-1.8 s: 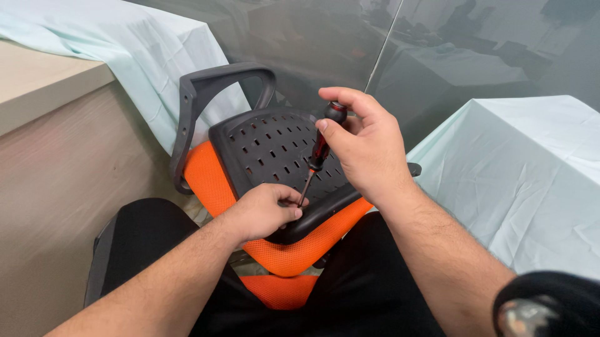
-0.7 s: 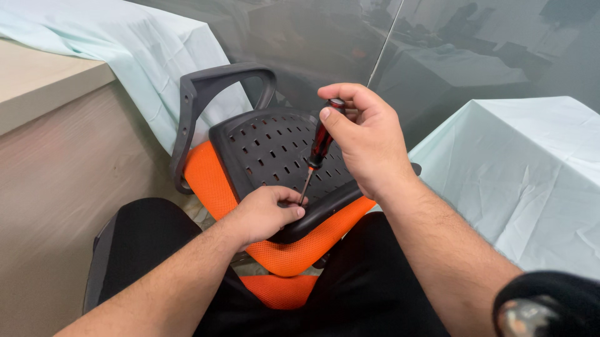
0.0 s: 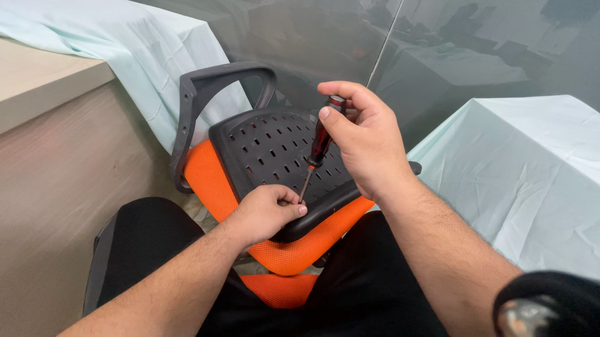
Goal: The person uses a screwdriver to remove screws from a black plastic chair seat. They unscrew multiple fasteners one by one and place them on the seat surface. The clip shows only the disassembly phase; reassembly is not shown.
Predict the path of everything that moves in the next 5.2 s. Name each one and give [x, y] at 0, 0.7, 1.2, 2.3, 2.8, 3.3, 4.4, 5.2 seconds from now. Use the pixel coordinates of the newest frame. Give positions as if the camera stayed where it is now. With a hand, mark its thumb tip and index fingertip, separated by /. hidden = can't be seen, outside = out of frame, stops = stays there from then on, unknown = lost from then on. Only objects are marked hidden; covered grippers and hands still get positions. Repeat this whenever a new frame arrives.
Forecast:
red and black screwdriver: [320, 146] [321, 142] [322, 143] [320, 145] [316, 145] [316, 147] [339, 143] [331, 139]
black perforated plastic chair seat with armrests: [281, 158] [281, 158] [281, 158] [281, 158] [281, 158] [281, 158] [290, 151] [291, 143]
orange swivel chair: [262, 200] [262, 200] [262, 200] [262, 200] [262, 200] [262, 200] [273, 195] [282, 189]
left hand: [302, 210]/[300, 208] [303, 210]/[298, 209] [302, 210]/[301, 208] [301, 210]/[298, 207] [302, 211]/[304, 210] [304, 214]/[305, 212] [286, 205]/[284, 189] [258, 176]/[265, 161]
right hand: [323, 110]/[318, 88] [338, 106]/[325, 84] [337, 112]/[324, 86] [320, 114]/[323, 80] [326, 119]/[318, 82] [321, 119]/[323, 87] [341, 132]/[340, 111] [341, 139]/[339, 124]

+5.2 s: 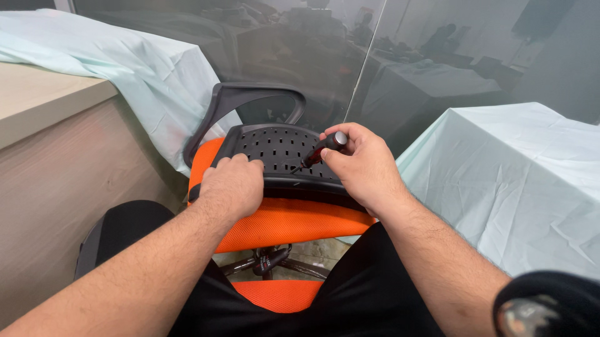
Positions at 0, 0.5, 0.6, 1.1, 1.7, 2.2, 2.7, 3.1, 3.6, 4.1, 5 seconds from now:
red and black screwdriver: [317, 154] [320, 157] [319, 159] [320, 163] [316, 175] [309, 180] [312, 183] [322, 176] [321, 175] [321, 175] [316, 173]
black perforated plastic chair seat with armrests: [279, 157] [286, 157] [286, 157] [291, 161] [291, 164] [284, 167] stops
orange swivel chair: [272, 202] [274, 199] [272, 200] [269, 200] [263, 199] [260, 201] [255, 203] stops
left hand: [248, 190]/[255, 175] [247, 179]/[247, 163] [272, 179]/[285, 163] [248, 180]/[253, 168] [297, 202]/[278, 189] [265, 191]/[250, 177] [266, 183]/[251, 170] [261, 183]/[252, 172] [288, 197]/[288, 192] [279, 201]/[279, 193] [297, 195]/[304, 188]
right hand: [326, 153]/[324, 139] [330, 156]/[330, 143] [328, 155]/[329, 144] [326, 159]/[328, 147] [322, 167]/[325, 158] [317, 171]/[320, 163] [322, 168]/[323, 162] [342, 154]/[339, 147] [340, 155]/[338, 147] [342, 152]/[338, 144] [335, 150]/[329, 139]

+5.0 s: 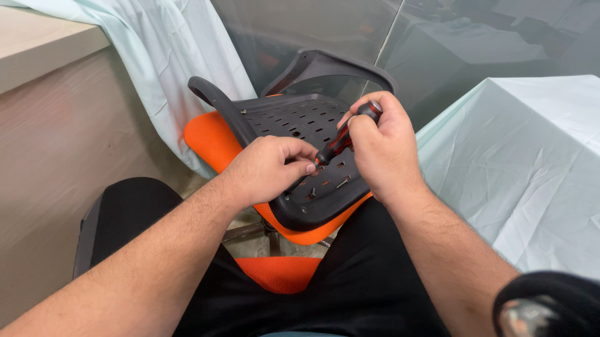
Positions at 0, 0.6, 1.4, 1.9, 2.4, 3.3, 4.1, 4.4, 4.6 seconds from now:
red and black screwdriver: [336, 145] [330, 146] [316, 141] [329, 135] [325, 140] [327, 136] [329, 139] [335, 135] [335, 134]
left hand: [314, 167]/[320, 160] [309, 171]/[313, 165] [317, 173]/[309, 152] [339, 150]/[339, 144] [321, 152]/[333, 151] [303, 169]/[301, 164] [294, 176]/[282, 176] [299, 185]/[274, 169] [297, 178]/[277, 168]
right hand: [359, 121]/[353, 108] [349, 121]/[345, 108] [319, 122]/[319, 90] [338, 115]/[332, 87] [343, 108]/[333, 87] [324, 130]/[331, 84] [323, 133]/[328, 98] [337, 134]/[350, 88] [343, 139]/[343, 84]

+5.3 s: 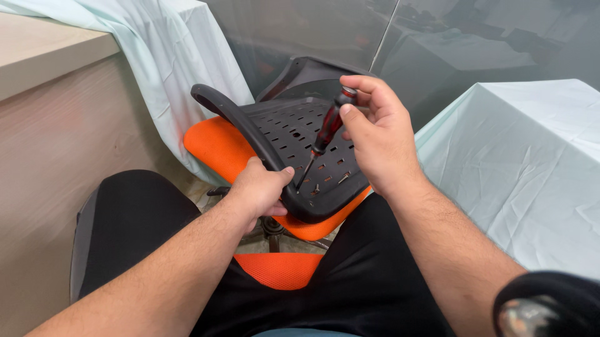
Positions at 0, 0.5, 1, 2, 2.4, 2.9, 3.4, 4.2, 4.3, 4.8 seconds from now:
red and black screwdriver: [325, 134] [333, 134] [323, 139] [321, 139] [319, 141] [320, 145] [322, 147] [319, 145] [318, 144] [316, 137]
left hand: [289, 168]/[276, 169] [289, 172]/[272, 166] [286, 162]/[262, 143] [312, 134]/[327, 143] [325, 150]/[330, 152] [320, 191]/[286, 187] [321, 189]/[282, 192] [333, 161]/[318, 156] [329, 159]/[321, 157] [320, 144]/[317, 153]
right hand: [343, 109]/[341, 82] [359, 106]/[347, 83] [338, 97]/[332, 81] [343, 103]/[327, 86] [336, 105]/[321, 88] [324, 121]/[322, 88] [328, 117]/[328, 86] [333, 105]/[331, 86] [329, 106]/[324, 89] [330, 105]/[316, 86]

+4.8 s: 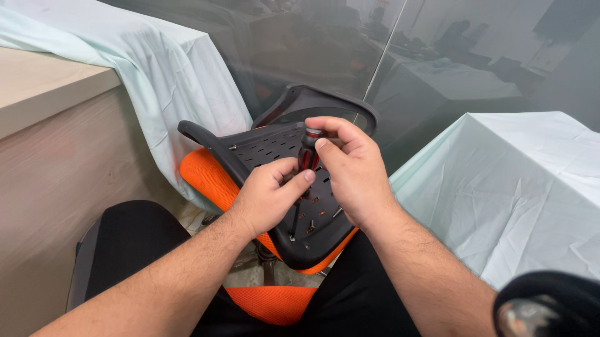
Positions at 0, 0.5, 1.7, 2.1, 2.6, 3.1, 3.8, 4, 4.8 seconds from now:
left hand: [311, 174]/[310, 182] [308, 172]/[317, 176] [315, 164]/[327, 175] [313, 170]/[325, 174] [313, 172]/[325, 175] [319, 166]/[325, 169] [316, 171]/[324, 175] stops
right hand: [320, 140]/[307, 122] [323, 139]/[309, 123] [337, 138]/[321, 122] [323, 139]/[316, 123] [330, 140]/[324, 123] [334, 144]/[318, 127] [334, 142]/[318, 124] [324, 136]/[316, 121] [328, 137]/[318, 118]

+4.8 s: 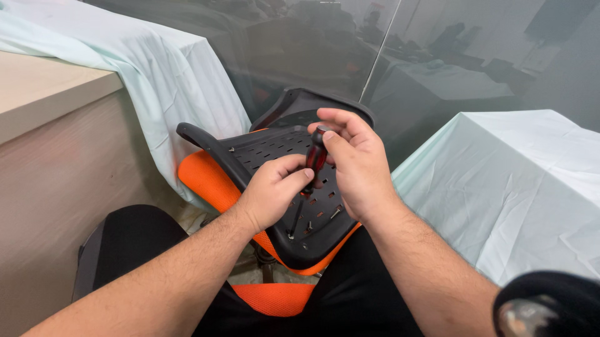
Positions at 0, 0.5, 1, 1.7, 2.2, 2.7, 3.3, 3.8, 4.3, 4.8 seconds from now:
left hand: [312, 172]/[322, 171] [318, 178]/[318, 172] [316, 175]/[323, 174] [320, 181]/[320, 177] [315, 175]/[321, 172] [322, 183]/[320, 177] [316, 180]/[322, 177] [324, 183]/[320, 176] [318, 176]/[323, 173] [320, 181]/[324, 178]

